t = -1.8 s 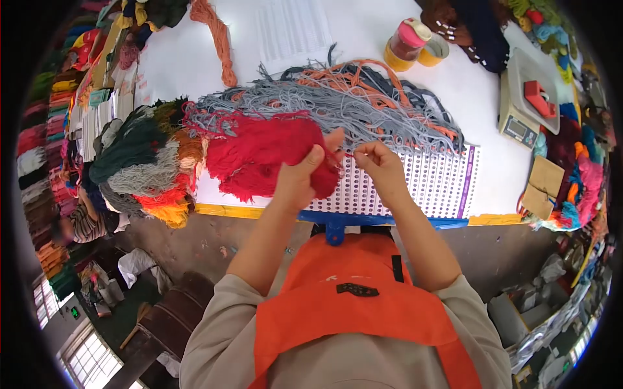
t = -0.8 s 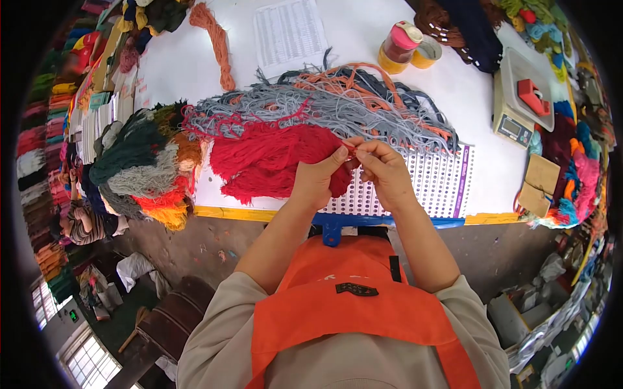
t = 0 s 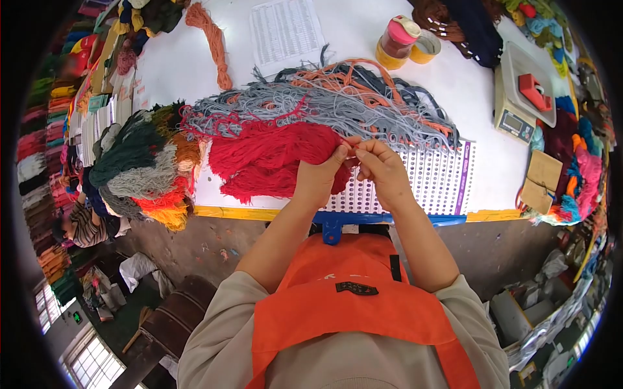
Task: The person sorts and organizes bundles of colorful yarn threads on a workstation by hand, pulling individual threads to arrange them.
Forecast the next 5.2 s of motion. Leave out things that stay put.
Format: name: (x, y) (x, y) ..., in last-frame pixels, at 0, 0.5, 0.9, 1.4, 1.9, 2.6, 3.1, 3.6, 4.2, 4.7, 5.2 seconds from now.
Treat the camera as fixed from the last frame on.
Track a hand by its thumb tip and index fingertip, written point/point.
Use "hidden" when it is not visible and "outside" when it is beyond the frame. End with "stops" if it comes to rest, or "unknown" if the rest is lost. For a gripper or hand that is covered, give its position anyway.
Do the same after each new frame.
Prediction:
red yarn bundle: (273, 159) (272, 158) (271, 158) (272, 158) (264, 154) (277, 158) (282, 157) (282, 158) (257, 153) (269, 162) (271, 162)
red yarn strand: hidden hidden hidden hidden (369, 149) (436, 175) (438, 174) (429, 173) (333, 151) hidden hidden
left hand: (345, 147)/(350, 144) (344, 146)/(349, 139) (343, 146)/(349, 139) (344, 147)/(349, 141) (270, 143)/(281, 147) (353, 153)/(352, 158) (359, 158)/(356, 162) (359, 164)/(357, 161) (283, 134)/(303, 131) (337, 144)/(355, 140) (335, 143)/(353, 141)
right hand: (361, 152)/(356, 152) (360, 150)/(357, 150) (356, 151)/(353, 151) (355, 151)/(352, 153) (424, 152)/(420, 153) (368, 154)/(370, 152) (367, 157)/(371, 152) (364, 161)/(367, 153) (357, 159)/(362, 152) (355, 158)/(353, 156) (352, 161)/(352, 158)

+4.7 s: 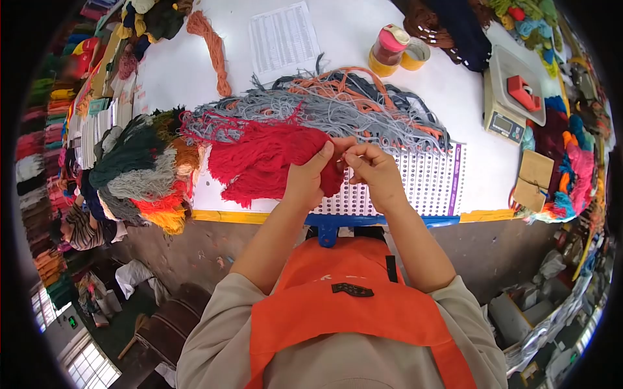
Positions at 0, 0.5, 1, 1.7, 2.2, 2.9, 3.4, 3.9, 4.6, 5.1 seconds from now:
red yarn bundle: (268, 160) (269, 161) (270, 163) (242, 158) (284, 160) (288, 157) (280, 153) (278, 157) (282, 156) (262, 154)
red yarn strand: hidden hidden (349, 151) (461, 181) (436, 172) (433, 176) (331, 148) (352, 150) hidden hidden
red yarn strand: hidden hidden hidden hidden hidden hidden hidden hidden (360, 137) (478, 178)
left hand: (331, 144)/(348, 140) (329, 143)/(346, 141) (339, 154)/(347, 151) (259, 153)/(272, 147) (359, 156)/(356, 158) (359, 160)/(363, 159) (269, 129)/(272, 134) (324, 138)/(344, 130) (340, 140)/(353, 137) (253, 143)/(265, 135)
right hand: (348, 157)/(346, 155) (345, 160)/(345, 158) (358, 159)/(352, 157) (490, 175)/(488, 169) (370, 158)/(372, 156) (371, 159)/(373, 155) (366, 164)/(372, 158) (361, 153)/(360, 149) (373, 146)/(369, 143) (510, 180)/(507, 173)

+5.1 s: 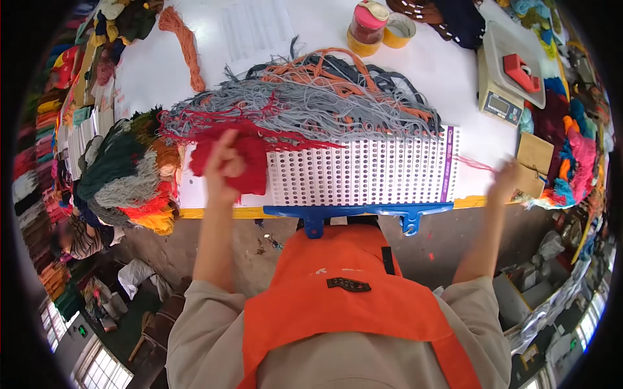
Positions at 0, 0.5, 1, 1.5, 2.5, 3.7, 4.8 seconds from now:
red yarn bundle: (232, 154) (272, 153) (275, 152) (270, 154) (258, 160) (262, 153) (289, 150)
red yarn strand: (472, 162) (435, 159) (435, 157) (413, 160) hidden hidden hidden
red yarn strand: hidden hidden hidden hidden hidden (471, 170) (445, 160)
left hand: (221, 143)/(234, 133) (351, 146)/(348, 149) (347, 145)/(346, 146) (334, 144)/(331, 146) (329, 135)/(347, 129) (322, 141)/(328, 141) (371, 156)/(374, 155)
right hand: (507, 166)/(504, 158) (363, 147)/(365, 144) (366, 148)/(368, 145) (359, 156)/(364, 150) (348, 148)/(346, 145) (426, 147)/(425, 143) (374, 151)/(372, 145)

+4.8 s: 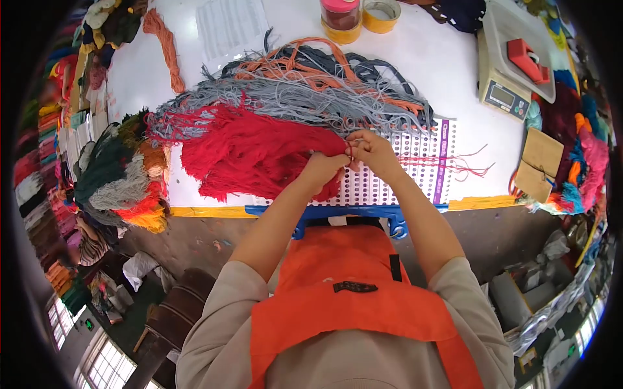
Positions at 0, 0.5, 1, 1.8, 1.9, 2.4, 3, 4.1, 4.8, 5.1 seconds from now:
red yarn bundle: (258, 153) (220, 148) (233, 161) (217, 180) (219, 180) (224, 178) (229, 177) (261, 152) (256, 155) (234, 149)
red yarn strand: (433, 161) (309, 142) (317, 148) hidden hidden hidden hidden hidden hidden hidden
red yarn strand: hidden hidden hidden hidden hidden hidden (338, 173) (448, 160) (418, 159) (309, 137)
left hand: (347, 156)/(352, 155) (178, 134)/(182, 133) (302, 167)/(310, 169) (289, 162)/(323, 153) (290, 163)/(325, 153) (296, 163)/(324, 153) (288, 153)/(309, 154) (353, 144)/(351, 148) (331, 142)/(329, 159) (190, 120)/(198, 119)
right hand: (352, 150)/(351, 142) (348, 152)/(354, 147) (391, 119)/(388, 96) (332, 166)/(328, 170) (321, 173)/(320, 172) (331, 167)/(328, 165) (365, 172)/(360, 172) (363, 143)/(368, 137) (359, 155)/(364, 145) (360, 154)/(365, 146)

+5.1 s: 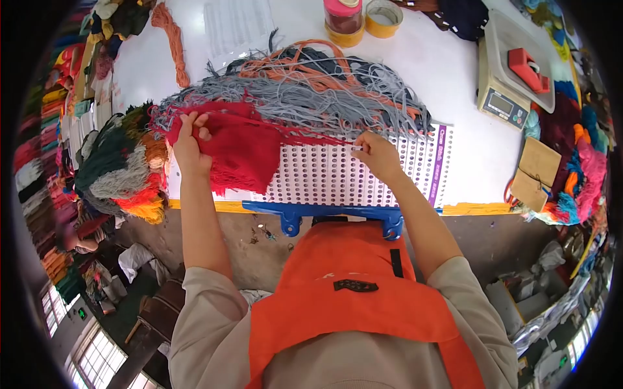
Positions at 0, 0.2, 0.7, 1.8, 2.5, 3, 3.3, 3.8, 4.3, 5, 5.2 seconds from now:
red yarn bundle: (234, 144) (231, 153) (243, 164) (229, 151) (271, 147) (276, 147) (263, 145) (262, 152) (266, 162) (270, 157) (269, 157)
red yarn strand: (307, 136) (330, 144) hidden hidden hidden hidden hidden hidden hidden hidden hidden
red yarn strand: hidden hidden hidden (500, 175) (459, 159) (445, 163) (343, 140) (357, 144) hidden hidden hidden
left hand: (193, 114)/(201, 113) (286, 135)/(309, 126) (314, 138)/(344, 133) (267, 138)/(280, 133) (360, 147)/(359, 149) (365, 159)/(366, 160) (294, 121)/(295, 129) (321, 132)/(342, 127) (345, 140)/(368, 135) (358, 142)/(372, 136) (354, 141)/(365, 138)
right hand: (356, 155)/(361, 147) (343, 150)/(347, 142) (350, 149)/(344, 147) (483, 154)/(478, 148) (371, 146)/(374, 142) (369, 148)/(371, 140) (365, 151)/(372, 143) (367, 148)/(368, 144) (379, 148)/(374, 152) (384, 147)/(378, 151) (393, 141)/(387, 147)

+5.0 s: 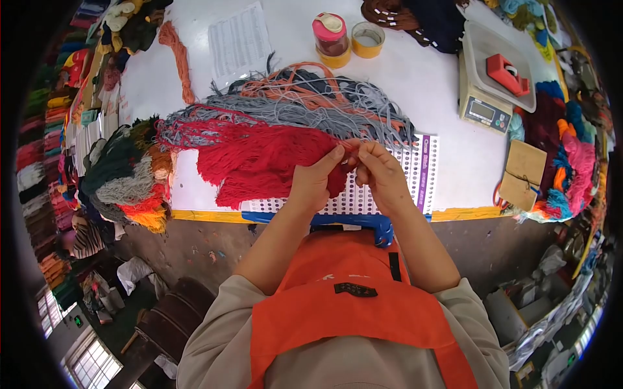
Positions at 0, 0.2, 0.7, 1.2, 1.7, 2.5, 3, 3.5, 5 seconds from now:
red yarn bundle: (267, 162) (266, 162) (257, 159) (275, 158) (278, 158) (281, 159) (266, 144) (275, 155) (284, 159)
red yarn strand: (349, 145) (352, 145) (412, 160) (443, 161) (445, 160) (439, 167) (330, 144) (356, 152) hidden
left hand: (340, 148)/(354, 144) (337, 148)/(347, 145) (216, 134)/(226, 132) (355, 156)/(353, 163) (359, 158)/(355, 165) (365, 161)/(369, 160) (244, 112)/(242, 119) (326, 141)/(345, 131) (362, 149)/(376, 141)
right hand: (363, 152)/(359, 156) (371, 147)/(366, 152) (500, 178)/(496, 177) (368, 156)/(369, 153) (368, 157)/(371, 154) (367, 157)/(369, 154) (363, 162)/(370, 158) (367, 155)/(367, 153) (365, 156)/(363, 151)

